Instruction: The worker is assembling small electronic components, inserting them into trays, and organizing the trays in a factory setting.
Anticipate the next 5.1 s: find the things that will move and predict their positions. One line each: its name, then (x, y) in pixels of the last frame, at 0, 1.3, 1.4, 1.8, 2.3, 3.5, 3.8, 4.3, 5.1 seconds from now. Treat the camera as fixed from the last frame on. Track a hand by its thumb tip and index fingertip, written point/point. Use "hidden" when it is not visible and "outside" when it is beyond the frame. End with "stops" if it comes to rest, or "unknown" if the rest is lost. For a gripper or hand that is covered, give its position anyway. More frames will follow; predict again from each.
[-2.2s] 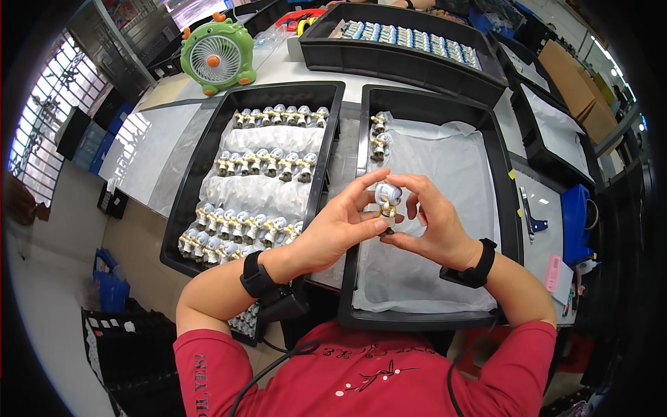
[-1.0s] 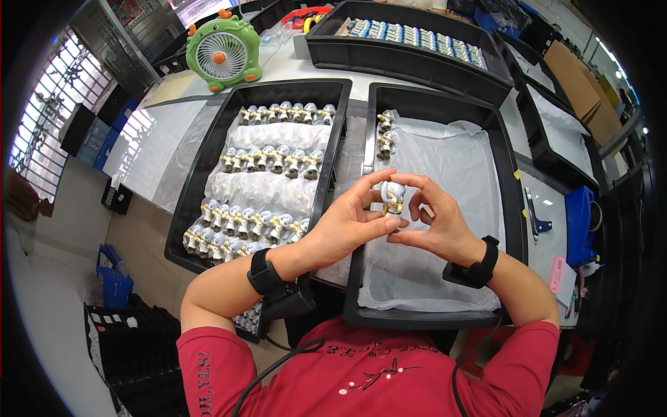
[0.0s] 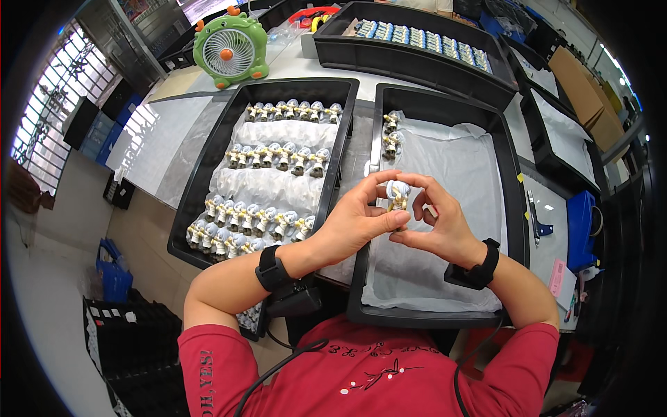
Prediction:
blue-haired figurine: (398, 198) (402, 199) (403, 199) (405, 199) (401, 203) (396, 213) (396, 214) (396, 200) (396, 202)
small yellow sticker: hidden hidden hidden hidden hidden (397, 216) (399, 216) (400, 200) (424, 180)
small metal blade: (429, 213) hidden hidden hidden (434, 215) hidden hidden (448, 198) (459, 189)
left hand: (406, 213)/(399, 174) (389, 184)/(409, 172) (390, 184)/(410, 172) (392, 187)/(406, 177) (388, 181)/(407, 181) (389, 188)/(413, 185) (392, 189)/(414, 187) (384, 178)/(399, 174) (385, 177)/(409, 175)
right hand: (398, 239)/(401, 182) (400, 231)/(409, 172) (402, 231)/(410, 172) (405, 228)/(412, 171) (404, 228)/(410, 174) (413, 220)/(412, 213) (410, 217)/(412, 215) (419, 195)/(417, 195) (433, 183)/(427, 186)

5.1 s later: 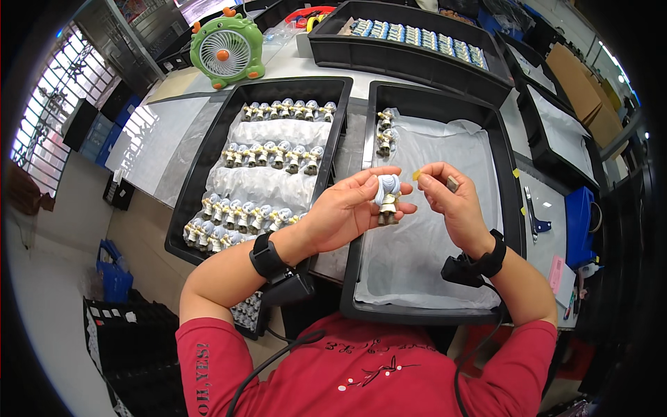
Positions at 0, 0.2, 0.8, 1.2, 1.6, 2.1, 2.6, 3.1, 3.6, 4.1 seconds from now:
blue-haired figurine: (388, 198) (385, 196) (372, 205) (375, 203) (382, 214) (380, 211) (404, 187) (531, 235) (560, 334) (533, 381)
small yellow sticker: (416, 175) (413, 177) (409, 190) (403, 197) (393, 208) (383, 214) (407, 188) (536, 241) hidden hidden
small metal blade: (451, 183) (449, 184) (449, 192) (444, 201) hidden hidden hidden hidden hidden hidden
left hand: (375, 172)/(401, 171) (370, 169)/(397, 169) (367, 171)/(388, 185) (367, 171)/(390, 179) (378, 183)/(399, 190) (376, 180)/(396, 186) (396, 166)/(415, 147) (531, 239)/(544, 200) (544, 328)/(547, 310) (516, 314)/(517, 300)
right hand: (425, 178)/(419, 181) (423, 178)/(417, 181) (418, 191)/(414, 191) (413, 200)/(412, 196) (406, 215)/(405, 207) (406, 222)/(392, 211) (408, 224)/(419, 186) (527, 271)/(548, 244) (557, 341)/(565, 334) (534, 383)/(529, 384)

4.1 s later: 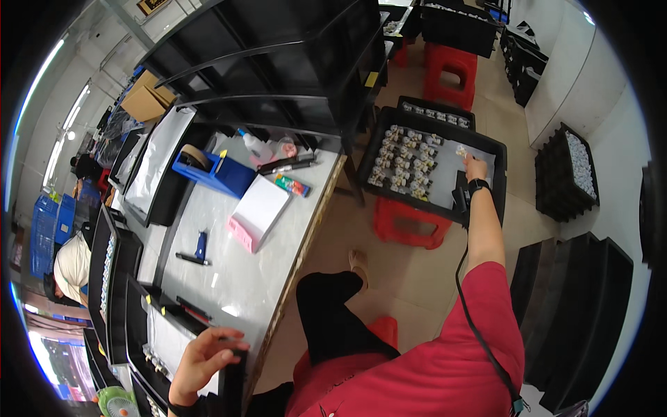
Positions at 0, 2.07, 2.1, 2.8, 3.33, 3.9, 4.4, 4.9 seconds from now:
blue-haired figurine: (157, 374) (157, 374) (157, 374) (151, 393) (160, 399) (166, 404) stops
small metal blade: hidden hidden hidden hidden (155, 391) (161, 397) (162, 400) (161, 405)
left hand: (232, 353)/(234, 333) outside outside (157, 408)/(158, 395) (155, 408)/(153, 392) (159, 410)/(156, 396) stops
right hand: (465, 151)/(465, 158) (151, 367)/(138, 356) (159, 366)/(143, 355) (163, 400)/(140, 388) (175, 408)/(145, 396) (179, 406)/(148, 403) (179, 409)/(147, 406) (175, 410)/(142, 410)

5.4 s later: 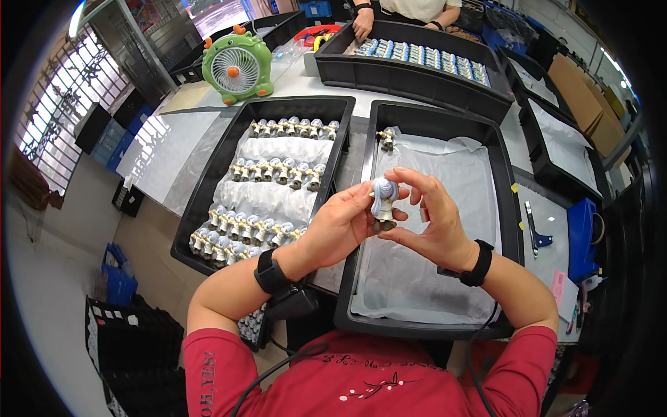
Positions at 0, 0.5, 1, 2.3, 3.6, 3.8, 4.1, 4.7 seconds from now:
blue-haired figurine: (384, 203) (382, 207) (384, 212) (254, 130) (245, 141) stops
blue-haired figurine: (387, 139) (387, 139) (387, 139) (387, 139) (395, 138) (399, 125) (403, 173) (406, 199)
small metal blade: hidden hidden hidden hidden hidden hidden (441, 187) (438, 208)
left hand: (369, 184)/(396, 179) (372, 190)/(399, 188) (365, 175)/(405, 191) (256, 137)/(250, 126) (316, 134)/(319, 124) (361, 161)/(377, 142) (397, 181)/(399, 143) (402, 204)/(406, 171)
right hand: (387, 237)/(397, 172) (383, 243)/(397, 176) (384, 243)/(394, 179) (412, 203)/(412, 188) (393, 146)/(403, 150) (402, 135)/(408, 137) (410, 188)/(409, 180) (410, 214)/(408, 205)

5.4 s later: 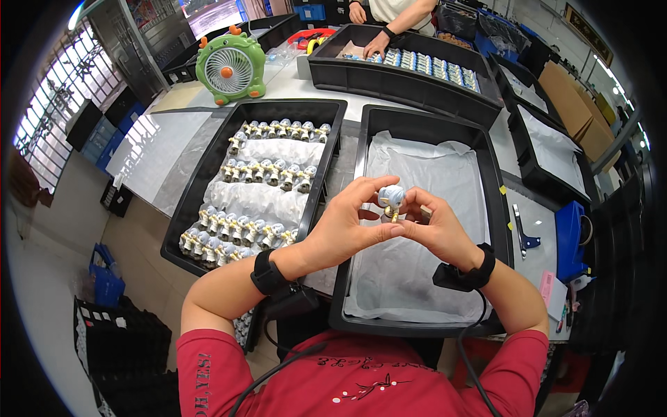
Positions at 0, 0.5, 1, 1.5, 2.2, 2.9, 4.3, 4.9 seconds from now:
left hand: (399, 229)/(396, 176) (380, 196)/(389, 167) (383, 196)/(403, 186) (374, 183)/(405, 187) stops
right hand: (395, 226)/(399, 216) (394, 230)/(407, 186) (388, 240)/(399, 188) (392, 236)/(403, 182) (394, 232)/(397, 182) (391, 234)/(396, 181) (393, 235)/(404, 177) (393, 234)/(406, 177)

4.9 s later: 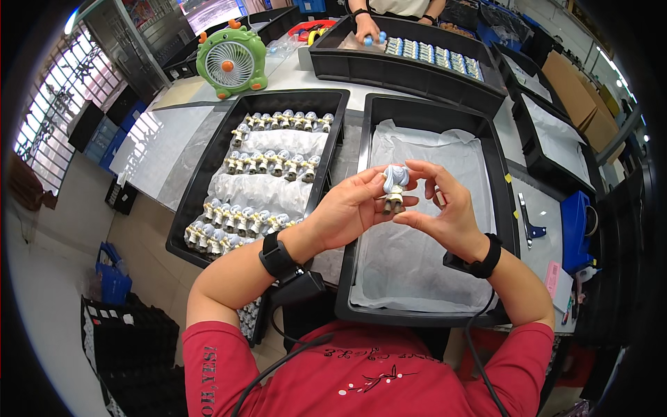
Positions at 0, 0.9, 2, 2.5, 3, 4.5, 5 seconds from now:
blue-haired figurine: (395, 189) (279, 110) (265, 117) hidden hidden hidden hidden
black tray with white paper liner: (425, 208) (425, 208) (425, 208) (439, 219) (455, 223) hidden hidden
small metal blade: (440, 198) (451, 182) (440, 170) hidden hidden hidden hidden
left hand: (384, 173)/(409, 170) (283, 119)/(280, 105) (276, 125)/(275, 109) (360, 239)/(350, 209) (347, 235)/(350, 213) (301, 227)/(308, 206) (334, 263)/(339, 244)
right hand: (400, 221)/(411, 164) (421, 187)/(425, 149) (423, 164)/(414, 162) (512, 250)/(514, 249) (520, 269)/(527, 268) unknown

